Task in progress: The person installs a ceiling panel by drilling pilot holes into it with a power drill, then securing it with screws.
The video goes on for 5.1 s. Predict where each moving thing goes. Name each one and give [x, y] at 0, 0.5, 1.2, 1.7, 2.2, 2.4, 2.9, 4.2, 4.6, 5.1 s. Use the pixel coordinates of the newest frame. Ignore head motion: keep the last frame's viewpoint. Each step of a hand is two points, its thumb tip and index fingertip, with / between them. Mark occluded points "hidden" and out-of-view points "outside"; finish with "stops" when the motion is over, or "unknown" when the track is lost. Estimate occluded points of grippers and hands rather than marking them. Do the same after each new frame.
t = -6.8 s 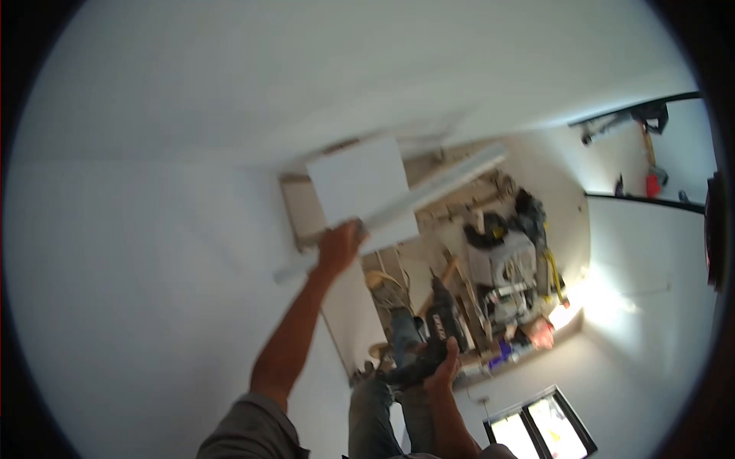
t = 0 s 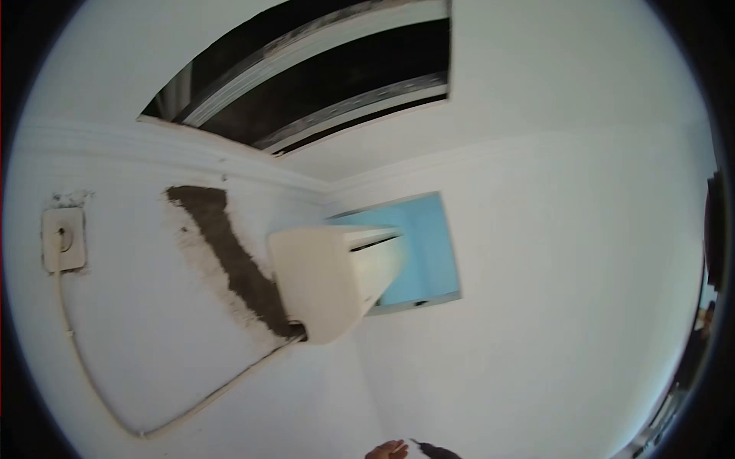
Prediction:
black corded power drill: hidden hidden [440, 453] [468, 426] [456, 424] [448, 423] [446, 419] [213, 298] [204, 285] [204, 279]
long silver metal channel: [308, 49] [308, 49] [308, 49] [308, 49] [308, 49] [234, 77] [233, 76] [207, 79] [210, 74] [239, 42]
small black screw: hidden hidden hidden hidden [395, 319] [381, 325] [381, 334] [213, 173] [212, 163] [212, 155]

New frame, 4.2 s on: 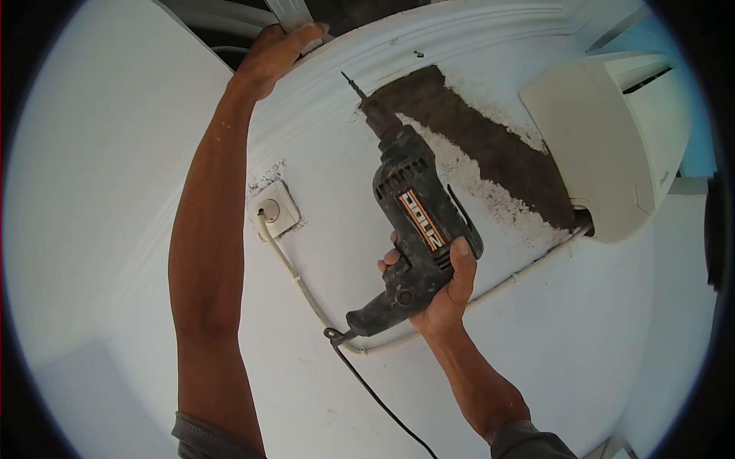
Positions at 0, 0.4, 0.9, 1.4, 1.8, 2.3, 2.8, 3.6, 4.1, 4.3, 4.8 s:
black corded power drill: [423, 216] [411, 201] [411, 193] [399, 190] [397, 188] [388, 189] [380, 193] [377, 194] [380, 190] [379, 185] [372, 178]
long silver metal channel: [289, 11] [283, 8] outside outside outside outside outside [312, 8] outside stops
small black screw: [346, 76] [339, 67] [337, 59] [328, 65] [323, 60] [318, 61] [309, 65] [303, 74] [306, 69] stops
right hand: [468, 238]/[418, 214] [453, 220]/[404, 203] [448, 214]/[403, 197] [440, 212]/[395, 196] [438, 211]/[392, 194] [424, 216]/[380, 200] [407, 218]/[378, 205] [418, 216]/[375, 198] [413, 212]/[378, 201] [406, 207]/[377, 197] [398, 199]/[373, 189]

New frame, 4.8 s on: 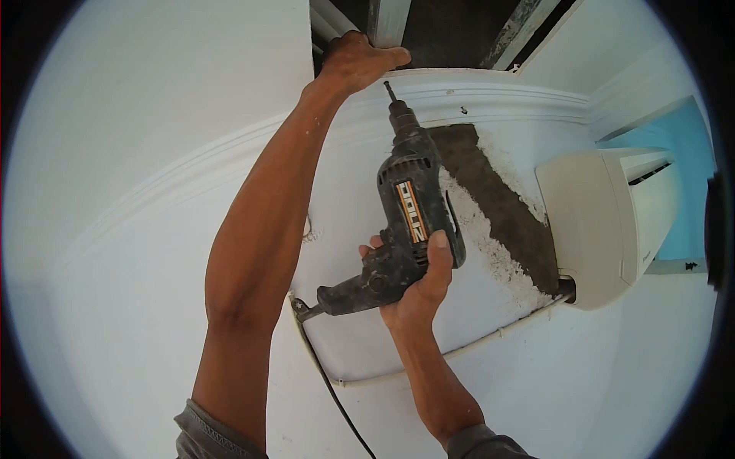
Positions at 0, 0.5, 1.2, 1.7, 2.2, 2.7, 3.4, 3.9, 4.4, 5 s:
black corded power drill: [416, 209] [412, 204] [411, 203] [463, 286] [632, 421] hidden hidden hidden hidden [567, 456]
long silver metal channel: [390, 21] [391, 20] [392, 23] [383, 46] hidden hidden hidden hidden hidden hidden
left hand: [405, 60]/[374, 57] [406, 60]/[372, 56] [406, 60]/[370, 55] [387, 75]/[364, 61] [547, 121]/[471, 84] [683, 265]/[685, 261] [696, 259]/[697, 253] [704, 249]/[706, 244] [654, 359]/[659, 351] [546, 349]/[547, 343]
right hand: [441, 233]/[408, 219] [431, 226]/[408, 216] [434, 225]/[409, 218] [495, 321]/[453, 293] unknown

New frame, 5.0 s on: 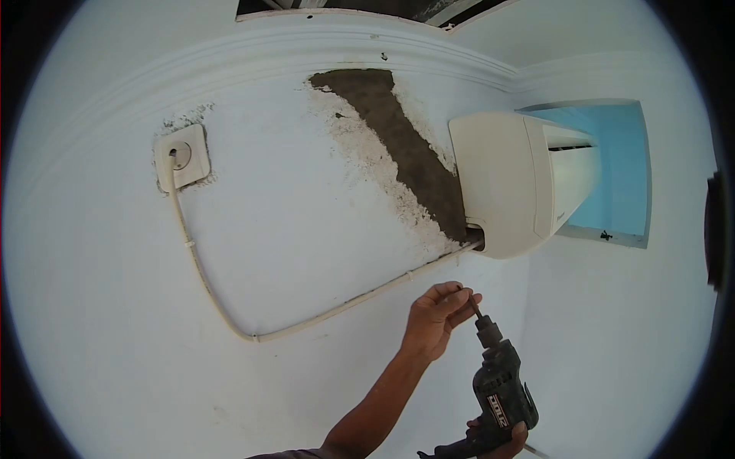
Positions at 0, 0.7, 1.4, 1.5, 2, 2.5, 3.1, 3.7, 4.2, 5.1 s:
black corded power drill: [501, 396] [427, 376] [373, 279] [369, 263] [353, 179] [332, 168] [330, 164] [324, 152] [323, 142] [441, 273]
small black screw: [462, 288] [372, 245] [336, 101] [333, 88] [338, 41] [321, 33] [321, 31] [317, 25] [314, 21] hidden
left hand: [461, 293]/[461, 287] [369, 249]/[370, 245] [304, 101]/[327, 114] [290, 79]/[303, 92] outside [355, 1]/[321, 1] outside outside outside [323, 15]/outside
right hand: [526, 421]/[492, 405] [456, 403]/[426, 377] [418, 308]/[365, 278] [416, 293]/[361, 263] [387, 207]/[339, 186] [363, 195]/[321, 177] [360, 187]/[318, 173] [349, 176]/[315, 165] [338, 163]/[313, 153] [472, 306]/[430, 275]

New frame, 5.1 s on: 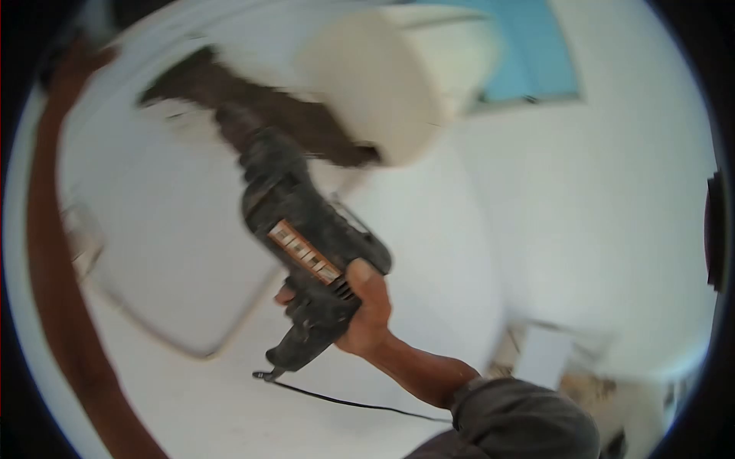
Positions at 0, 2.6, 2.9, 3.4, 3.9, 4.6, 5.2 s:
black corded power drill: [308, 235] hidden [575, 338] [643, 353] hidden hidden hidden

